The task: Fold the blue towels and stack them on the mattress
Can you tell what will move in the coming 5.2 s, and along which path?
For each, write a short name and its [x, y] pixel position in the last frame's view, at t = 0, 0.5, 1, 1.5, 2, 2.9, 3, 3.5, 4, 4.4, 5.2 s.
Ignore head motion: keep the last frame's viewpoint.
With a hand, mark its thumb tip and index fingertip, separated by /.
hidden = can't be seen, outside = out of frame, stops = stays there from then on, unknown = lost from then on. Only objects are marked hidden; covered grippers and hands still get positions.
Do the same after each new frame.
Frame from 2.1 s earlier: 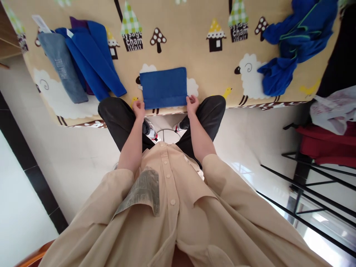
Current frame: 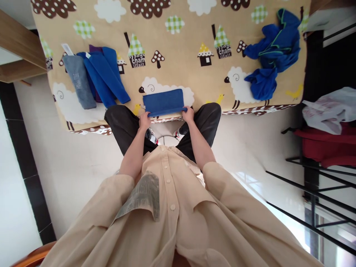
left hand: [150, 117]/[151, 113] [150, 110]/[148, 111] [151, 109]/[148, 110] [153, 114]/[152, 105] [153, 113]/[153, 103] [146, 116]/[147, 109] [146, 114]/[146, 108] [144, 105]/[144, 107] [147, 109]/[147, 105] [151, 113]/[149, 106] [145, 101]/[144, 103]
right hand: [183, 111]/[182, 108] [181, 104]/[182, 107] [180, 104]/[183, 107] [177, 106]/[177, 102] [173, 108]/[175, 100] [182, 110]/[179, 104] [181, 107]/[180, 102] [180, 97]/[182, 101] [176, 101]/[176, 99] [179, 102]/[178, 98] [179, 107]/[175, 101]

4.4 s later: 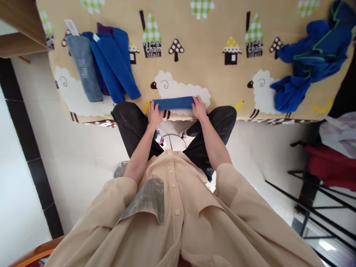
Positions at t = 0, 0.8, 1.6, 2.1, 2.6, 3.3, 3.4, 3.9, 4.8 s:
steel-blue towel: [174, 103] [174, 105] [138, 92] [123, 90] [121, 88] [111, 77] stops
left hand: [161, 113]/[159, 104] [157, 99]/[154, 100] [124, 91]/[122, 81] [111, 90]/[107, 76] [107, 86]/[103, 75] [119, 97]/[120, 95] [119, 97]/[119, 95] [154, 96]/[147, 89] [148, 91]/[142, 88]
right hand: [193, 103]/[192, 97] [192, 109]/[189, 101] [139, 107]/[143, 104] [122, 102]/[124, 99] [118, 101]/[121, 93] [212, 120]/[212, 116] [213, 121]/[212, 116] [226, 104]/[230, 100] unknown

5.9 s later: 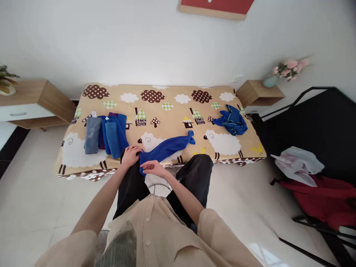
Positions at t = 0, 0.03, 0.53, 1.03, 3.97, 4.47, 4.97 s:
long royal-blue towel: [166, 148] [166, 149] [156, 158] [151, 154] [79, 187] [76, 193] [145, 148]
left hand: [139, 154]/[144, 153] [139, 154]/[144, 153] [126, 150]/[129, 148] unknown
right hand: [142, 173]/[141, 167] [142, 176]/[140, 170] [139, 195]/[137, 190] [140, 196]/[140, 192] [163, 188]/[162, 187] [171, 166]/[169, 166] [221, 131]/[218, 128]

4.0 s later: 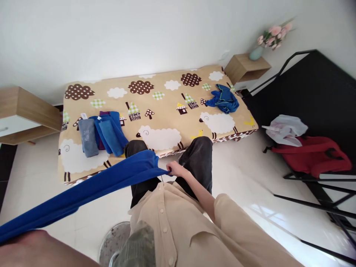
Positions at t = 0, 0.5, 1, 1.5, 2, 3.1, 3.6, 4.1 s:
long royal-blue towel: [89, 189] [88, 193] [145, 138] [164, 129] [171, 123] [165, 120] [168, 125] [168, 127]
right hand: [169, 174]/[169, 173] [173, 152]/[171, 152] [215, 109]/[212, 107] [235, 112]/[231, 111] [221, 97]/[217, 98] [204, 126]/[202, 126] [208, 132]/[207, 133] [210, 134]/[208, 134]

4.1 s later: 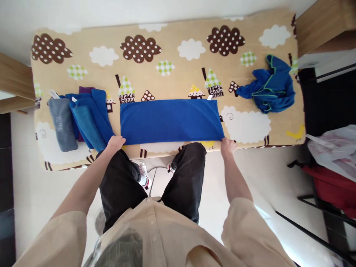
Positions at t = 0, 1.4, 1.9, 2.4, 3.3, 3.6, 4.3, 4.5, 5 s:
left hand: [121, 143]/[123, 145] [155, 137]/[155, 139] stops
right hand: [225, 141]/[222, 140] [197, 111]/[205, 104] [217, 101]/[219, 99] unknown

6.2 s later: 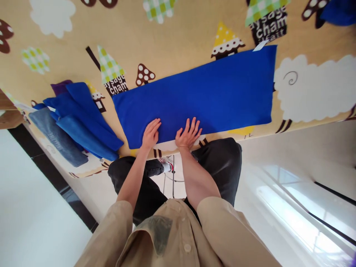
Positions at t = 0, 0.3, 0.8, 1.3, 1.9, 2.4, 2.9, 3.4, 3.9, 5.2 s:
left hand: [156, 129]/[162, 122] [138, 126]/[139, 117] [147, 128]/[147, 118] [181, 123]/[187, 114] [132, 99]/[131, 90] [139, 121]/[131, 113] [154, 139]/[150, 130] [156, 140]/[151, 129] stops
right hand: [181, 130]/[187, 119] [181, 130]/[188, 119] [182, 130]/[187, 119] [182, 128]/[188, 119] [182, 131]/[187, 119] [181, 130]/[187, 118] [182, 129]/[187, 118] [182, 128]/[189, 118] [184, 153]/[183, 146] unknown

